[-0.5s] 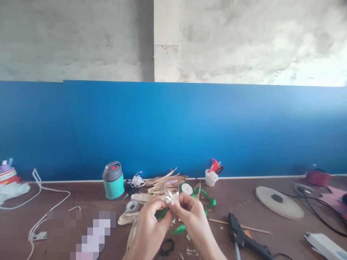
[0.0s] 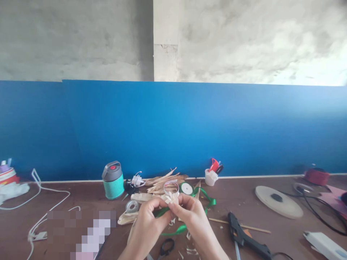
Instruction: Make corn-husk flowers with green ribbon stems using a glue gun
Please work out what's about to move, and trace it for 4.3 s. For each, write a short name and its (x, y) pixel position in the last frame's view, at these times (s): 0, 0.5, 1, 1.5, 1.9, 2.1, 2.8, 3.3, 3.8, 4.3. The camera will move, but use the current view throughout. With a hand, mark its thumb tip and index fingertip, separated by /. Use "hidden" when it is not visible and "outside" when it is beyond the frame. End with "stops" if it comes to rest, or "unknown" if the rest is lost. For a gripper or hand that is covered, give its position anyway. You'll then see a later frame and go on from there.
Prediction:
corn-husk flower on a stem: (170, 198) (168, 197) (165, 194) (165, 193) (164, 194) (163, 193) (176, 198) (176, 199) stops
green satin ribbon: (177, 231) (174, 241) (174, 241) (177, 236) (176, 246) (178, 239) (176, 249) (173, 246) (177, 251) (176, 249)
left hand: (173, 210)/(172, 215) (173, 205)/(170, 213) (170, 202)/(168, 209) (169, 202)/(168, 203) (171, 202)/(170, 204) (169, 201)/(170, 205) (175, 209)/(176, 218) (174, 211)/(175, 215) (174, 209)/(175, 217) (172, 213)/(173, 219)
right hand: (169, 202)/(175, 211) (171, 200)/(173, 204) (168, 206)/(170, 216) (169, 203)/(173, 212) (168, 203)/(171, 212) (168, 204)/(172, 212) (175, 200)/(179, 209) (174, 203)/(178, 212) stops

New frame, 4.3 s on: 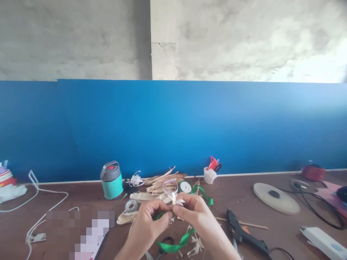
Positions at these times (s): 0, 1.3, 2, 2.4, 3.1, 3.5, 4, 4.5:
green satin ribbon: (175, 247) (174, 234) (173, 256) (171, 245) (167, 223) (173, 237) (175, 257) (176, 243)
left hand: (170, 212)/(171, 218) (170, 213)/(170, 221) (173, 221)/(166, 221) (170, 214)/(170, 222) (171, 216)/(173, 222) (174, 213)/(172, 225) (178, 219)/(171, 226) (176, 214)/(172, 224)
right hand: (171, 205)/(178, 213) (169, 205)/(178, 211) (173, 214)/(174, 213) (172, 210)/(176, 211) (170, 207)/(175, 211) (170, 210)/(173, 211) (174, 214)/(176, 215) (171, 205)/(175, 211)

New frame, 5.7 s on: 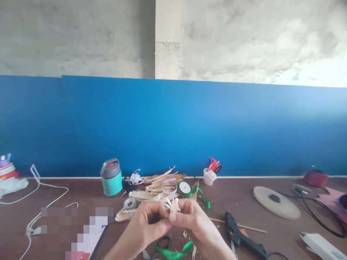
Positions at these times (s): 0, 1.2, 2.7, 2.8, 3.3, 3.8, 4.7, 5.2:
corn-husk flower on a stem: (173, 206) (170, 199) (172, 201) (172, 202) (160, 185) (162, 190) (169, 196) (171, 198)
green satin ribbon: (173, 254) (170, 254) (171, 252) (169, 251) (171, 246) (169, 247) (170, 250) (170, 251)
left hand: (173, 221)/(167, 226) (172, 216)/(165, 220) (171, 214)/(167, 221) (172, 217)/(167, 223) (164, 196)/(164, 205) (167, 202)/(166, 213) (171, 208)/(167, 218) (175, 212)/(169, 218)
right hand: (170, 217)/(173, 220) (170, 209)/(172, 211) (170, 209)/(174, 215) (169, 211)/(174, 216) (165, 202)/(165, 211) (166, 206)/(167, 215) (169, 204)/(172, 206) (169, 208)/(174, 209)

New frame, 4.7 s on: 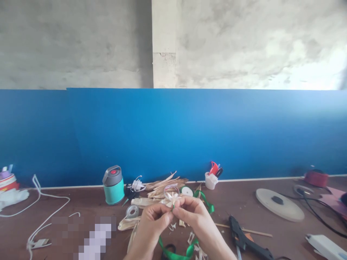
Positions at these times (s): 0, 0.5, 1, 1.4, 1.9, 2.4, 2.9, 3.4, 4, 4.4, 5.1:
corn-husk flower on a stem: (172, 201) (174, 202) (173, 201) (173, 201) (171, 200) (176, 206) (175, 204) (178, 208) (176, 210) (177, 208) (179, 211)
green satin ribbon: (176, 256) (176, 257) (176, 256) (177, 258) (177, 259) (178, 259) (178, 244) (172, 233) (176, 259) (175, 250) (171, 257)
left hand: (174, 212)/(171, 223) (178, 216)/(173, 224) (176, 212)/(174, 221) (176, 211)/(175, 220) (173, 214)/(168, 223) (178, 219)/(176, 229) (175, 220)/(176, 226) (174, 227)/(174, 233) (175, 224)/(167, 235) (178, 221)/(169, 232) (177, 227)/(168, 233)
right hand: (172, 208)/(175, 210) (173, 213)/(177, 214) (172, 209)/(179, 211) (172, 207)/(179, 209) (173, 209)/(172, 211) (176, 215)/(179, 218) (174, 213)/(178, 216) (174, 221)/(179, 219) (176, 218)/(177, 218) (174, 219)/(180, 218) (174, 222)/(179, 222)

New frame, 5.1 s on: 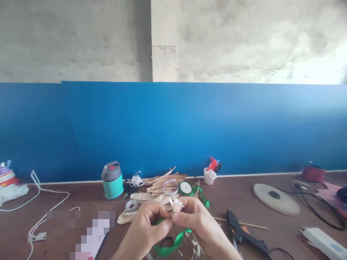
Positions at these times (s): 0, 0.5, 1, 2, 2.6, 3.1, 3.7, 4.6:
corn-husk flower on a stem: (176, 206) (176, 207) (176, 209) (166, 196) (160, 193) (159, 190) (151, 191) (149, 187)
green satin ribbon: (168, 250) (172, 255) (173, 257) (175, 247) (167, 230) (164, 224) (180, 224) (180, 230)
left hand: (174, 221)/(166, 227) (175, 219)/(169, 230) (178, 224)/(173, 231) (170, 207)/(164, 218) (165, 200)/(163, 209) (162, 196)/(161, 203) (155, 198)/(153, 202) (153, 193)/(151, 200)
right hand: (171, 217)/(176, 217) (174, 216)/(177, 215) (175, 222)/(177, 218) (171, 206)/(171, 204) (168, 207)/(170, 214) (168, 200)/(168, 208) (146, 208)/(147, 211) unknown

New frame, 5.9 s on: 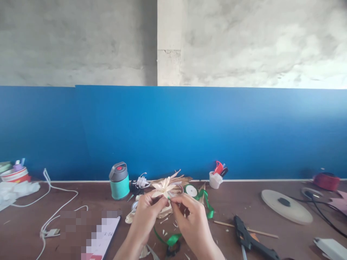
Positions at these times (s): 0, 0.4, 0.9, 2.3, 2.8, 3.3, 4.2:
corn-husk flower on a stem: (165, 189) (164, 191) (168, 190) (174, 200) (174, 197) (173, 195) (175, 199)
green satin ribbon: (171, 240) (171, 248) (171, 249) (173, 251) (174, 246) (176, 252) (175, 248)
left hand: (169, 196)/(167, 206) (169, 195)/(170, 201) (169, 193)/(167, 204) (179, 214)/(175, 218) (177, 208)/(177, 216) (176, 206)/(175, 216) (176, 210)/(176, 220)
right hand: (174, 203)/(169, 207) (174, 204)/(170, 207) (179, 198)/(177, 201) (176, 208)/(181, 212) (175, 204)/(179, 207) (173, 201)/(177, 207) (174, 205)/(180, 208)

